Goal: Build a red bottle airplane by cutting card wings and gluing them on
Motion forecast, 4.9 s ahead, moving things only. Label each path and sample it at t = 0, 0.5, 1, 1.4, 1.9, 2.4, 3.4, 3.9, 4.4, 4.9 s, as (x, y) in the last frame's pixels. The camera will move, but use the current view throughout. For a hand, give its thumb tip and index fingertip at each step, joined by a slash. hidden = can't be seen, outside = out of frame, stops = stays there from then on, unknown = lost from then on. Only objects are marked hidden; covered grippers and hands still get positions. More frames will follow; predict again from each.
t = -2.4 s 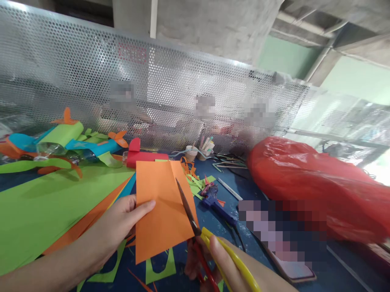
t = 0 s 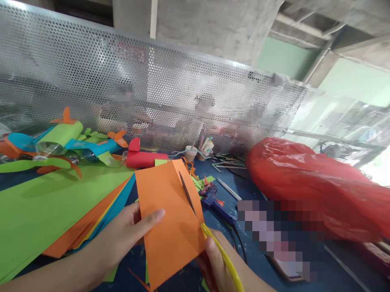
scissors with yellow and red handles: (202, 225) (200, 228) (198, 231) (197, 231) (198, 231) (198, 231) (199, 230) (196, 233) (197, 231) (198, 230)
orange card sheet: (171, 221) (162, 221) (165, 226) (167, 226) (167, 226) (167, 226) (167, 226) (164, 230) (166, 233) (167, 234)
left hand: (167, 205)/(174, 202) (161, 199)/(166, 196) (163, 205)/(169, 200) (164, 205)/(170, 199) (163, 204)/(169, 200) (163, 205)/(169, 199) (164, 206)/(170, 201) (160, 196)/(165, 192) (163, 204)/(169, 201) (163, 206)/(169, 201)

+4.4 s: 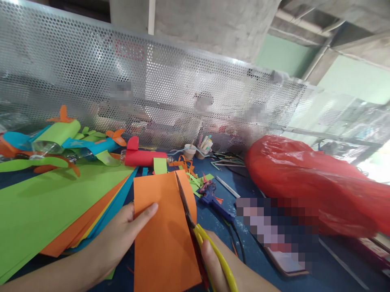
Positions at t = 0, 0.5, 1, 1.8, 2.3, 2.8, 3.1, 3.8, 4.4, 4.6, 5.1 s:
scissors with yellow and red handles: (195, 229) (196, 227) (196, 227) (194, 228) (195, 227) (196, 227) (200, 219) (209, 204) (205, 209) (204, 208) (199, 230)
orange card sheet: (165, 230) (166, 232) (166, 232) (164, 232) (165, 235) (166, 237) (156, 233) (111, 225) (114, 209) stops
orange card strip: hidden hidden hidden hidden hidden hidden (181, 217) (181, 217) (184, 220) (181, 219) (172, 211)
left hand: (161, 202)/(168, 199) (161, 204)/(167, 199) (162, 204)/(169, 200) (160, 205)/(167, 199) (162, 208)/(169, 203) (163, 209)/(171, 207) (160, 201)/(164, 203) (149, 194)/(152, 183) (177, 220)/(188, 199) (172, 205)/(186, 190) (165, 202)/(170, 182)
right hand: (200, 238)/(179, 254) (199, 239)/(170, 230) (199, 239)/(172, 236) (194, 236)/(178, 246) (199, 237)/(182, 240) (195, 228)/(178, 247) unknown

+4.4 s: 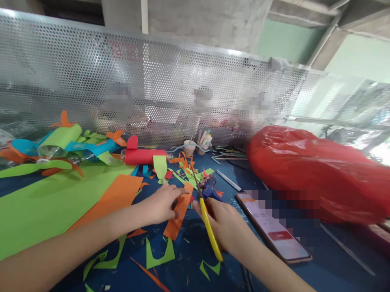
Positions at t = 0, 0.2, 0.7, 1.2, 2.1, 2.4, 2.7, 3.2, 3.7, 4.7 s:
scissors with yellow and red handles: (202, 201) (202, 200) (198, 222) (197, 239) stops
orange card strip: (179, 212) (175, 210) (162, 201) (173, 220) (177, 223) (177, 224) (176, 223) (176, 224) stops
left hand: (177, 214)/(187, 193) (171, 200)/(184, 185) (163, 196)/(168, 178) (173, 217)/(177, 192) (180, 230)/(184, 207) (184, 225)/(191, 227) (185, 226)/(187, 225) (184, 227)/(179, 231) (183, 224)/(181, 228) (182, 243)/(181, 233)
right hand: (197, 201)/(204, 217) (198, 203)/(206, 215) (197, 228)/(207, 233) (183, 219)/(188, 200) (184, 216)/(182, 210) (184, 209)/(184, 210) (184, 207)/(183, 207) (183, 210)/(184, 207) (178, 223)/(181, 206) (179, 224)/(181, 206)

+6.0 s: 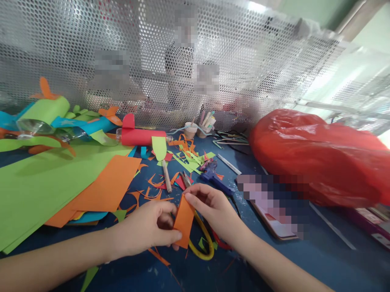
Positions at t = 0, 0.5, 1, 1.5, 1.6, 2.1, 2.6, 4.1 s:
orange card strip: (184, 220) (184, 220) (184, 219) (184, 218) (183, 219) (185, 217) (185, 210) (179, 190)
left hand: (181, 237)/(184, 230) (183, 235)/(184, 230) (186, 231)/(185, 232) (185, 230)/(184, 233) (185, 231)/(185, 233) (186, 230)/(185, 232) (184, 222)/(183, 225) (172, 180)/(172, 181)
right hand: (185, 193)/(184, 196) (187, 193)/(186, 198) (187, 193)/(186, 197) (187, 192)/(186, 197) (186, 193)/(185, 197) (186, 191)/(187, 196) (191, 186)/(192, 192) (184, 201)/(182, 183)

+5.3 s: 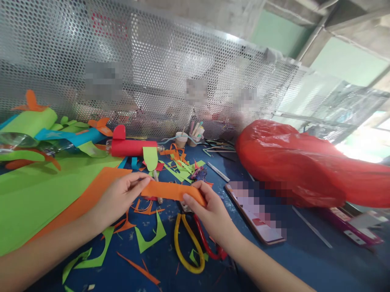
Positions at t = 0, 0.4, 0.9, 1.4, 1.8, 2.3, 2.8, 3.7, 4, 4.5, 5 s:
scissors with yellow and red handles: (190, 219) (190, 219) (190, 219) (190, 219) (188, 216) (187, 205) (184, 206) (177, 218) stops
orange card strip: (172, 191) (173, 185) (166, 198) (160, 211) (151, 203) (141, 183) (138, 173) (146, 192) (145, 195) stops
left hand: (153, 178)/(154, 181) (151, 174)/(150, 176) (161, 197)/(162, 193) (158, 217)/(173, 199) (154, 207)/(165, 183) (146, 185)/(153, 165) (144, 175)/(150, 153) (152, 196)/(161, 166) (153, 200)/(162, 168) (155, 201)/(163, 169) (153, 198)/(156, 159)
right hand: (184, 193)/(189, 195) (193, 184)/(196, 176) (186, 193)/(190, 180) (181, 198)/(184, 186) (189, 209)/(204, 215) (190, 211)/(197, 220) (193, 215)/(191, 240) (182, 238)/(187, 246) (181, 239)/(186, 246) (183, 238)/(186, 247) (187, 236)/(188, 246)

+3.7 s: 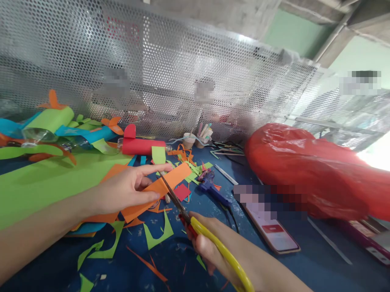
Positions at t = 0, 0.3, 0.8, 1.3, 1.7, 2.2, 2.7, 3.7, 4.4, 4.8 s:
scissors with yellow and red handles: (187, 218) (186, 218) (187, 218) (187, 216) (188, 215) (188, 214) (189, 210) (197, 196) (197, 196) (193, 201)
orange card strip: (157, 191) (155, 193) (156, 194) (155, 194) (155, 193) (156, 191) (155, 196) (155, 204) (172, 217) (163, 191)
left hand: (163, 194)/(170, 166) (164, 199)/(172, 168) (165, 199)/(173, 169) (164, 197)/(166, 159) (164, 196)/(166, 150) (162, 194)/(165, 152) unknown
right hand: (194, 238)/(196, 247) (194, 239)/(196, 246) (195, 238)/(195, 247) (199, 236)/(197, 247) (199, 234)/(199, 247) (191, 225)/(199, 240) (182, 218)/(196, 228) (202, 204)/(204, 196) (203, 203)/(204, 196) (198, 205)/(198, 201)

